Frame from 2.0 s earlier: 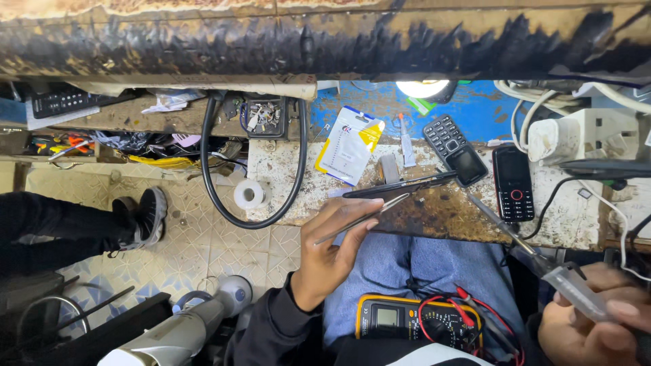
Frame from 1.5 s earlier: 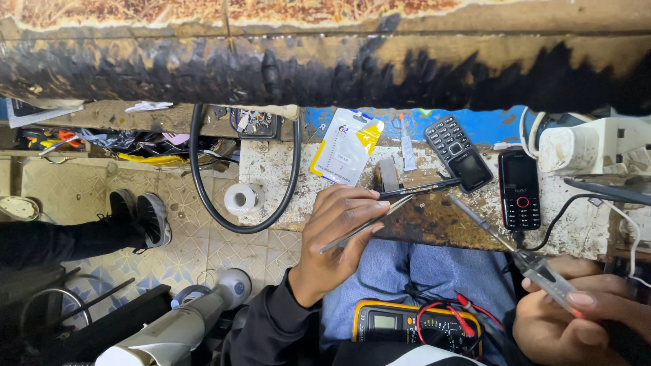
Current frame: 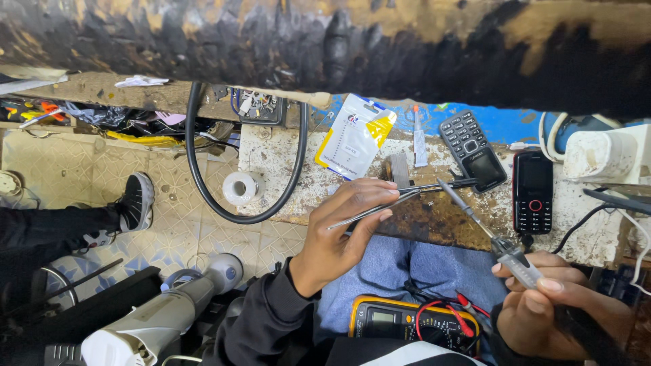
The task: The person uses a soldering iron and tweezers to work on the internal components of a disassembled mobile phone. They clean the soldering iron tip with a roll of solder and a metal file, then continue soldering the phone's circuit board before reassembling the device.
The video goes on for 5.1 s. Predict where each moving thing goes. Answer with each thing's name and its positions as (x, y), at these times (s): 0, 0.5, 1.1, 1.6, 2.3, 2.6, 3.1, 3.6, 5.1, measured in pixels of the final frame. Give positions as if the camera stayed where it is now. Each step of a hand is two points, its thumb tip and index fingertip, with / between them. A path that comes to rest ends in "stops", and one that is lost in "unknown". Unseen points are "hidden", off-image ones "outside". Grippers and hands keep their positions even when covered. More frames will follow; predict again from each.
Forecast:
soldering iron: (517, 264) (509, 267) (507, 265) (503, 265) (502, 266) stops
right hand: (539, 295)/(551, 289) (532, 294)/(550, 294) (527, 290)/(546, 286) (522, 287)/(542, 287) (521, 292)/(540, 289) (519, 290)/(537, 289) (517, 292)/(536, 288) (517, 292)/(535, 288) (511, 299)/(530, 287)

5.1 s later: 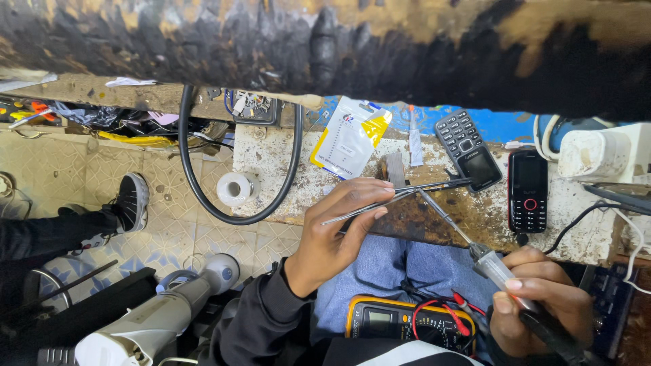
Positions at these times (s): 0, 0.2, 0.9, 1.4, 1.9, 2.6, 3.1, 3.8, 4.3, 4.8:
metal tweezers: (367, 207) (368, 208) (367, 208) (368, 208) (368, 208) (367, 209) (367, 209) (363, 209) (223, 231) (236, 237)
soldering iron: (493, 267) (494, 266) (496, 267) (496, 267) (493, 267) (512, 266) (513, 266) (515, 267) (525, 256) (516, 254)
left hand: (381, 210)/(392, 196) (381, 210)/(392, 196) (381, 209)/(392, 196) (381, 209)/(392, 196) (381, 210)/(392, 196) (381, 209)/(392, 196) (381, 210)/(392, 196) (379, 210)/(390, 196) (235, 225)/(257, 219) (249, 193)/(213, 180)
right hand: (507, 298)/(526, 286) (508, 295)/(525, 286) (512, 294)/(529, 287) (511, 294)/(529, 287) (506, 298)/(525, 288) (532, 296)/(551, 292) (533, 296)/(552, 292) (533, 296)/(555, 295) (547, 276)/(535, 275) (531, 266)/(526, 276)

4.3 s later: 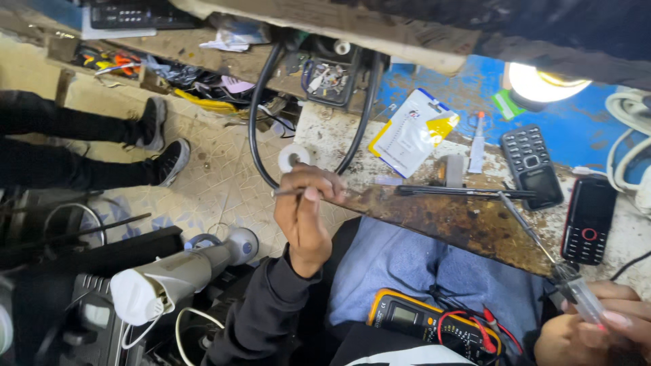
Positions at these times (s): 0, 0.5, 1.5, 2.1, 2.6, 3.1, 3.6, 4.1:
metal tweezers: (300, 191) (307, 202) (318, 220) hidden hidden hidden (337, 180) (337, 180)
soldering iron: (576, 288) (564, 285) (546, 322) outside (632, 361) (647, 354) outside outside
white solder spool: (294, 159) (293, 160) (354, 220) (367, 193) (360, 183) (363, 188) stops
left hand: (312, 188)/(329, 188) (310, 168)/(280, 150) (377, 231)/(367, 213) (369, 203)/(362, 188) (377, 205)/(339, 155) (330, 147)/(328, 140) outside outside
right hand: (599, 312)/(583, 310) (579, 300)/(572, 310) outside/(568, 337) outside unknown

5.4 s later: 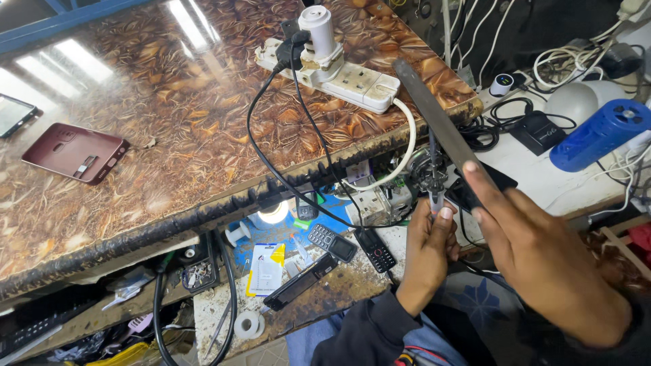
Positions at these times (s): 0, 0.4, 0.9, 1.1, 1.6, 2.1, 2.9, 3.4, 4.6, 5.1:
flat metal file: (448, 137) (450, 141) (450, 127) (437, 110) (443, 125) (476, 127) (461, 167) (451, 153) (444, 149) (486, 137)
left hand: (450, 208)/(449, 217) (446, 204)/(445, 215) (449, 204)/(451, 212) (455, 210)/(454, 219) (453, 213)/(460, 217) (441, 207)/(465, 207) (470, 205)/(452, 211) (468, 206)/(451, 210) (466, 209)/(449, 212) (438, 213)/(453, 206)
right hand: (479, 224)/(469, 163) (478, 234)/(473, 169) (479, 220)/(472, 159) (460, 199)/(458, 140) (468, 215)/(465, 156) (503, 217)/(497, 155) (491, 262)/(487, 205) (481, 245)/(476, 188) (478, 233)/(470, 178) (512, 226)/(514, 174)

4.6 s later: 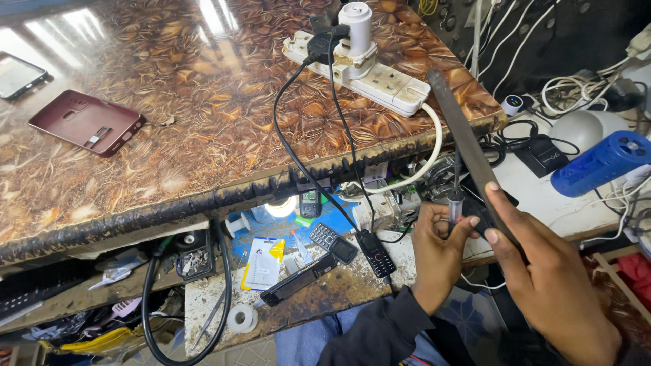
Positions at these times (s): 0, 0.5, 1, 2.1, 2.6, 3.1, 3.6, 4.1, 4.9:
soldering iron: (456, 204) (444, 202) (447, 204) (428, 289) (326, 309) (392, 298) (378, 315) (376, 335) (385, 336)
white solder spool: (241, 318) (241, 318) (241, 318) (241, 318) (241, 318) (241, 318) (226, 332) (244, 364) (252, 355)
flat metal file: (471, 151) (509, 145) (475, 156) hidden hidden hidden hidden hidden hidden
left hand: (474, 217)/(457, 219) (448, 218)/(463, 213) (442, 216)/(466, 223) (427, 300)/(454, 293) (329, 320)/(334, 304) (302, 331)/(296, 327) (235, 330)/(218, 332) (269, 347)/(245, 347) (277, 341)/(252, 340)
right hand: (491, 238)/(487, 185) (522, 236)/(527, 187) (498, 241)/(497, 186) unknown

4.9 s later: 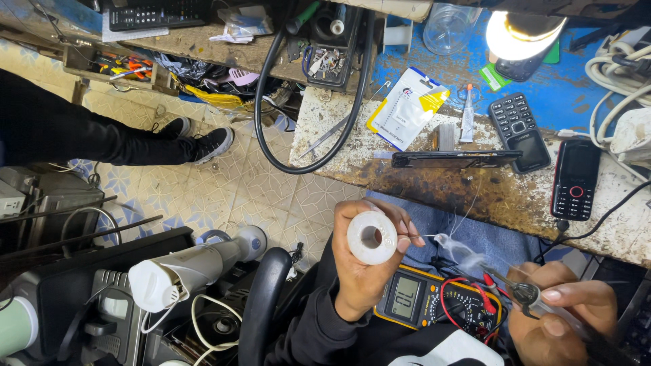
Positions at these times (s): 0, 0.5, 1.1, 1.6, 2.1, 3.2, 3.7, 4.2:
soldering iron: (533, 300) (532, 297) (537, 294) (534, 298) (539, 298) outside outside hidden
white solder spool: (371, 238) (375, 237) (377, 237) (378, 236) (380, 236) (355, 211) (322, 135) (317, 121)
left hand: (408, 242)/(376, 218) (411, 241)/(380, 219) (412, 245)/(382, 219) (415, 244)/(384, 220) (414, 246)/(385, 217) (380, 220)/(357, 197) (334, 142)/(315, 130) (329, 128)/(307, 112)
right hand: (552, 322)/(552, 300) (569, 327)/(554, 300) (559, 302)/(542, 304) (558, 319)/(557, 299) (550, 303)/(557, 294) outside outside outside

